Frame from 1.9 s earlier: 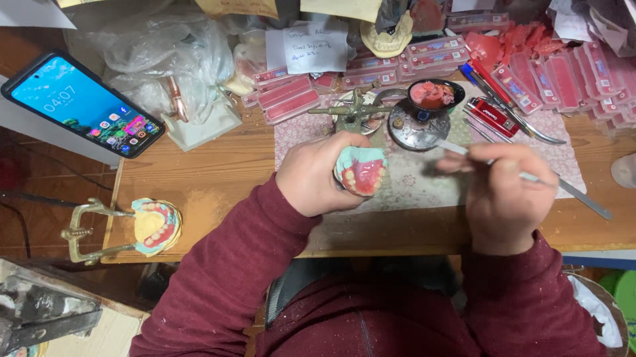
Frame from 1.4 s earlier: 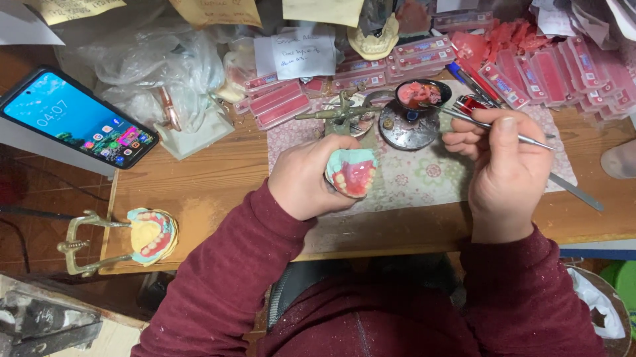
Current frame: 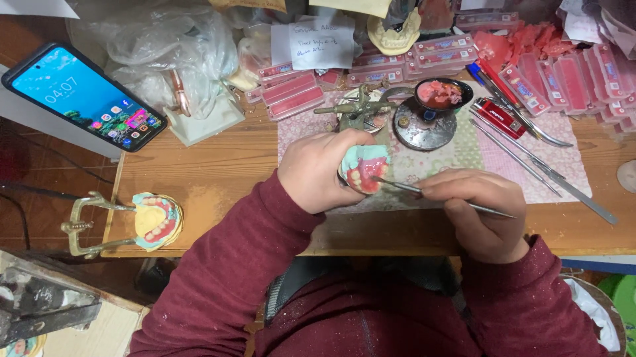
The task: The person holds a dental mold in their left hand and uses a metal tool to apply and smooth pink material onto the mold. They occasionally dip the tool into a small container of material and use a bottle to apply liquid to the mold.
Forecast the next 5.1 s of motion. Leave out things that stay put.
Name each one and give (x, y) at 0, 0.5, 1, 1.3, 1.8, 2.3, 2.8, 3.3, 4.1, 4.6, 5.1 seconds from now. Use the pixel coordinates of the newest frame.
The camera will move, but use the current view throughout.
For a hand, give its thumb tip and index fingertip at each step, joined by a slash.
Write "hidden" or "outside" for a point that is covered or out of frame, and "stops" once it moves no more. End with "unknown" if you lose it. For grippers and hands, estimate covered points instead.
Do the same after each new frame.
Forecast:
metal wax spatula: (443, 197) (511, 136) (510, 129) (447, 179) (435, 186) (439, 189) (447, 185) (506, 128) (448, 178) (439, 192) (437, 200)
right hand: (448, 195)/(434, 191) (522, 134)/(493, 135) (530, 121)/(498, 123) (474, 174)/(448, 171) (436, 191)/(423, 182) (440, 190)/(427, 180) (451, 185)/(436, 177) (528, 120)/(495, 121) (465, 174)/(443, 172) (446, 192)/(427, 185) (439, 207)/(423, 192)

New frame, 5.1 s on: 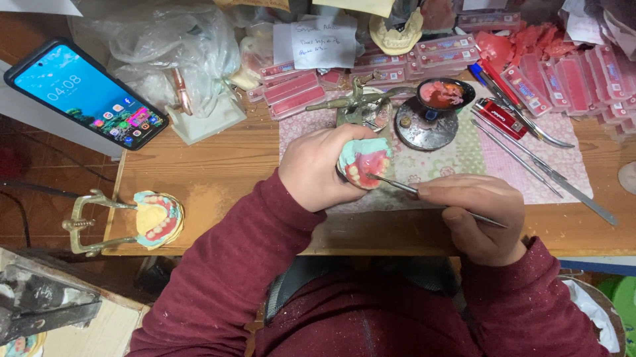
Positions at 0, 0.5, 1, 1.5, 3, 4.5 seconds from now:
metal wax spatula: (438, 200) (443, 204) (445, 203) (445, 203) (433, 200) (498, 153)
right hand: (440, 207)/(425, 193) (443, 208)/(429, 196) (450, 213)/(434, 201) (450, 208)/(436, 202) (434, 209)/(421, 195) (505, 153)/(486, 151)

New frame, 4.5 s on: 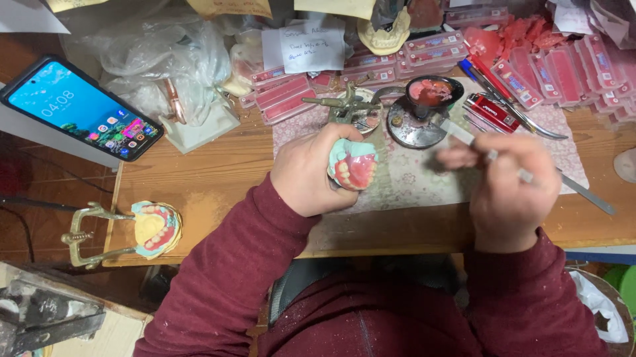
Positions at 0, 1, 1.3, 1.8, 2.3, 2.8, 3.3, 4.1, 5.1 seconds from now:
metal wax spatula: (485, 151) (449, 165) (444, 168) (438, 176) (426, 182) (425, 180) (426, 188) (426, 202) (436, 190)
right hand: (492, 150)/(473, 149) (472, 160)/(448, 165) (464, 166)/(442, 169) (454, 177)/(429, 171) (440, 183)/(420, 175) (434, 185)/(416, 174) (438, 194)/(418, 181) (431, 212)/(416, 191) (447, 198)/(428, 186)

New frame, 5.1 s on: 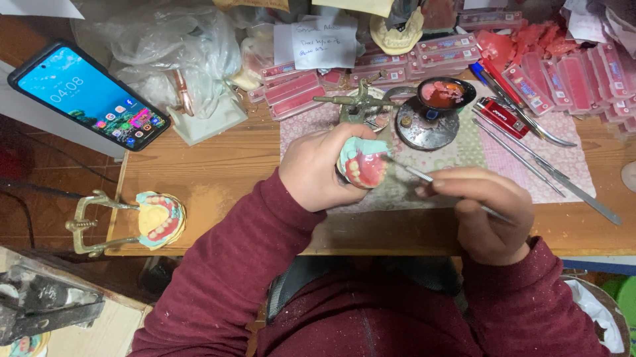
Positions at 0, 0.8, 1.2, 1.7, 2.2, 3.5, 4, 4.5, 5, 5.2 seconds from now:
teal dental mold with pink wax and teeth on a metal articulator: (363, 163) (368, 159) (354, 161) (339, 158) (348, 151) (352, 167) (352, 182) (349, 184) (355, 179) (355, 180)
metal wax spatula: (449, 189) (538, 139) (496, 144) (488, 149) (495, 202) (489, 159) (492, 160) (492, 161) (466, 198) (460, 199)
round metal alcohol burner: (426, 127) (426, 127) (426, 127) (435, 129) (440, 145) (426, 141) stops
left hand: (371, 183)/(371, 137) (373, 183)/(378, 130) (372, 191)/(362, 136) (366, 193)/(343, 131) (364, 183)/(345, 125) (354, 190)/(349, 133) (351, 199)/(356, 144) (353, 199)/(353, 148) (357, 198)/(360, 149) (356, 198)/(360, 148)
right hand: (461, 198)/(440, 185) (550, 137)/(528, 134) (545, 90)/(528, 116) (534, 99)/(518, 129) (532, 170)/(514, 197) (515, 149)/(483, 150) (517, 156)/(488, 161) (514, 152)/(485, 157) (491, 199)/(468, 196) (475, 202)/(451, 199)

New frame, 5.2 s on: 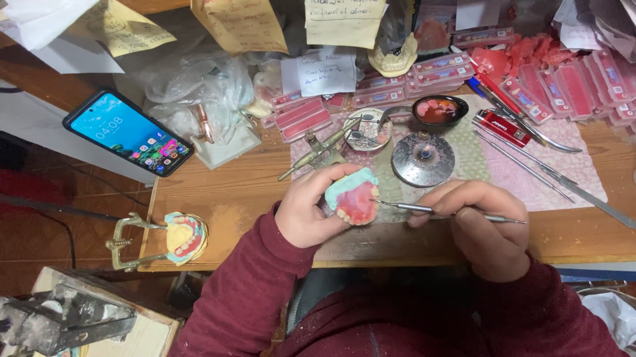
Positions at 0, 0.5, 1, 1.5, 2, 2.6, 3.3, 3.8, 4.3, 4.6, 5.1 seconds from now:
teal dental mold with pink wax and teeth on a metal articulator: (353, 197) (352, 199) (353, 197) (346, 187) (352, 192) (355, 187) stops
metal wax spatula: (450, 211) (461, 212) (477, 200) (484, 167) (484, 167) (507, 155) (487, 164) (441, 199) (441, 201) (443, 196) (444, 195)
left hand: (356, 214)/(356, 168) (358, 216)/(356, 169) (357, 216)/(356, 169) (353, 207)/(348, 156) (360, 205)/(342, 161) (360, 204)/(338, 161) (350, 201)/(337, 158) (350, 208)/(335, 160) (354, 204)/(336, 158) (356, 206)/(337, 159) (357, 212)/(340, 161)
right hand: (464, 213)/(442, 212) (475, 215)/(455, 215) (486, 198)/(465, 199) (492, 158)/(470, 156) (493, 159)/(472, 156) (516, 145)/(495, 144) (508, 157)/(484, 164) (451, 201)/(431, 200) (455, 199)/(436, 202) (458, 197)/(439, 201) (461, 192)/(441, 200)

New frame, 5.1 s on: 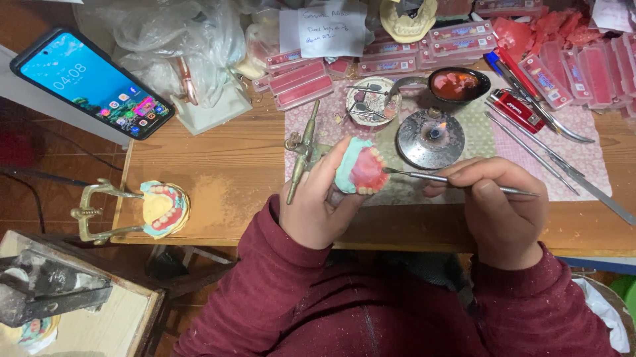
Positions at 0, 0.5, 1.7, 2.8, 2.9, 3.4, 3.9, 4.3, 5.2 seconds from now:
metal wax spatula: (461, 182) (457, 178) (450, 199) (500, 156) stops
right hand: (482, 181)/(456, 187) (479, 179)/(454, 182) (471, 205)/(448, 197) (508, 148)/(496, 144) stops

